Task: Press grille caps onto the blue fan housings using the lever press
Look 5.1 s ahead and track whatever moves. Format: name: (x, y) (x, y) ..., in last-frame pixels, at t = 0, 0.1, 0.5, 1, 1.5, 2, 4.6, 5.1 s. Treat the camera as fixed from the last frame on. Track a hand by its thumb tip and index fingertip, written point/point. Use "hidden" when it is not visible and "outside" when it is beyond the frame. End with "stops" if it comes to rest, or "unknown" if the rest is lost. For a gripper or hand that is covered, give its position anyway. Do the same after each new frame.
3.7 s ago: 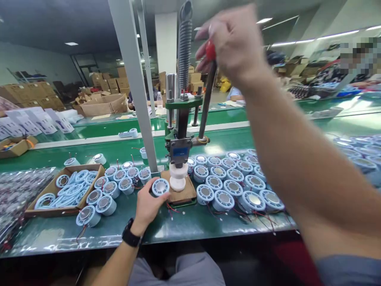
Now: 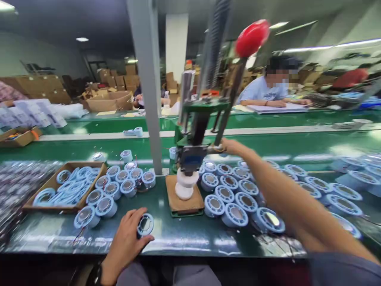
blue fan housing: hidden (236, 144) (174, 236) (166, 229) (163, 228) (158, 218) (144, 195) (144, 195)
blue grille cap: (145, 225) (146, 224) (146, 224) (152, 224) (163, 225) (160, 213) (144, 191) (144, 191)
blue fan housing: hidden hidden hidden hidden hidden hidden (208, 230) (178, 229)
left hand: (147, 231)/(147, 211) (147, 234)/(148, 210) (143, 236)/(148, 209) (152, 233)/(148, 202) (160, 237)/(162, 207) (164, 220)/(162, 201) unknown

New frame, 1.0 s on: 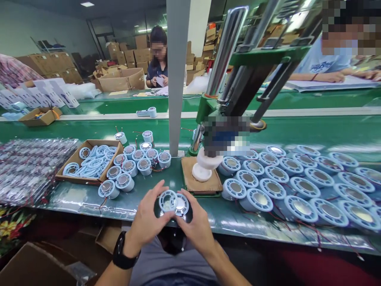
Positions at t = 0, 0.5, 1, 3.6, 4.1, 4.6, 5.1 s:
blue fan housing: (181, 207) (178, 206) (173, 195) (159, 173) stops
blue grille cap: (168, 201) (178, 203) (175, 192) (158, 170) stops
blue fan housing: hidden hidden hidden (231, 213) (195, 208) (183, 212) (182, 210)
blue grille cap: hidden hidden hidden hidden (165, 210) (183, 208) (182, 207)
left hand: (169, 208)/(164, 181) (176, 213)/(178, 187) (180, 199)/(178, 181) unknown
right hand: (178, 212)/(180, 192) (176, 210)/(187, 186) (226, 178)/(223, 148) (254, 206)/(238, 204) (189, 213)/(184, 204) (186, 217)/(184, 195) (186, 217)/(180, 195)

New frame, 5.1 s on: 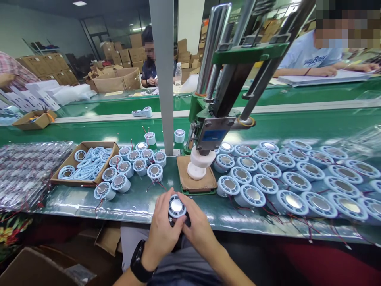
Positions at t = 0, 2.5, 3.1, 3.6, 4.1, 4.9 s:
blue fan housing: (177, 209) (177, 188) (162, 183) stops
blue grille cap: (177, 206) (177, 184) (162, 180) stops
blue fan housing: hidden hidden hidden (206, 220) (194, 209) (182, 209)
blue grille cap: hidden hidden hidden hidden (145, 203) (182, 205)
left hand: (178, 214)/(174, 191) (180, 193)/(178, 173) (143, 186)/(143, 173) (87, 154)/(82, 155) (151, 209)/(146, 193) (180, 217)/(178, 185)

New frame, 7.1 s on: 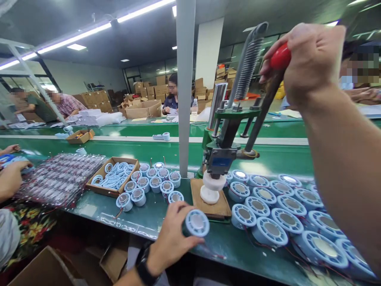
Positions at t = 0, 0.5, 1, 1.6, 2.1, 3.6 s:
blue fan housing: (195, 226) (156, 202) stops
blue grille cap: (197, 222) (155, 198) stops
blue fan housing: hidden hidden (268, 204) (208, 232) (202, 234) (196, 230)
blue grille cap: hidden hidden hidden (191, 223) (199, 236) (196, 226)
left hand: (198, 238)/(195, 209) (136, 198)/(139, 187) (116, 163)/(115, 162) (191, 220)/(195, 213) (194, 241)/(194, 212) (202, 231)/(191, 217)

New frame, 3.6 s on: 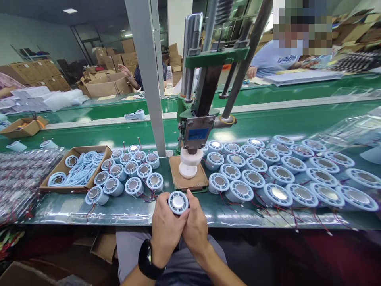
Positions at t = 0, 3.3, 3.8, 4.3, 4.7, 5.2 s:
blue fan housing: (155, 184) (161, 171) stops
blue grille cap: (155, 180) (161, 169) stops
blue fan housing: (178, 205) hidden (152, 189) stops
blue grille cap: (178, 202) hidden (152, 186) stops
blue fan housing: hidden hidden hidden hidden (178, 188) (207, 210)
blue grille cap: hidden hidden hidden (174, 237) (180, 210) (179, 211)
left hand: (183, 206)/(171, 197) (163, 179)/(162, 166) (82, 172)/(79, 168) (161, 222)/(170, 217) (172, 209)/(178, 199) (175, 221)/(182, 204)
right hand: (186, 207)/(188, 189) (176, 125)/(164, 125) (150, 163)/(146, 157) (149, 160)/(143, 150) (192, 197)/(167, 194) (209, 217)/(204, 201)

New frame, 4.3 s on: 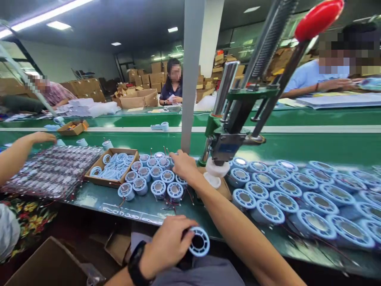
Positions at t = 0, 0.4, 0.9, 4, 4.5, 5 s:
press lever with red knob: (283, 83) (283, 83) (283, 83) hidden (279, 87) (271, 92)
blue fan housing: hidden (207, 193) (233, 223) (214, 180) (210, 215) (153, 201)
blue grille cap: (198, 241) (202, 219) (201, 220) (214, 177) (212, 212) (152, 197)
left hand: (185, 224)/(194, 222) (195, 216)/(200, 208) (197, 229)/(205, 213) (222, 186)/(209, 163) (214, 223)/(208, 198) (155, 202)/(150, 188)
right hand: (175, 166)/(170, 157) (220, 204)/(196, 197) (234, 231)/(230, 213) unknown

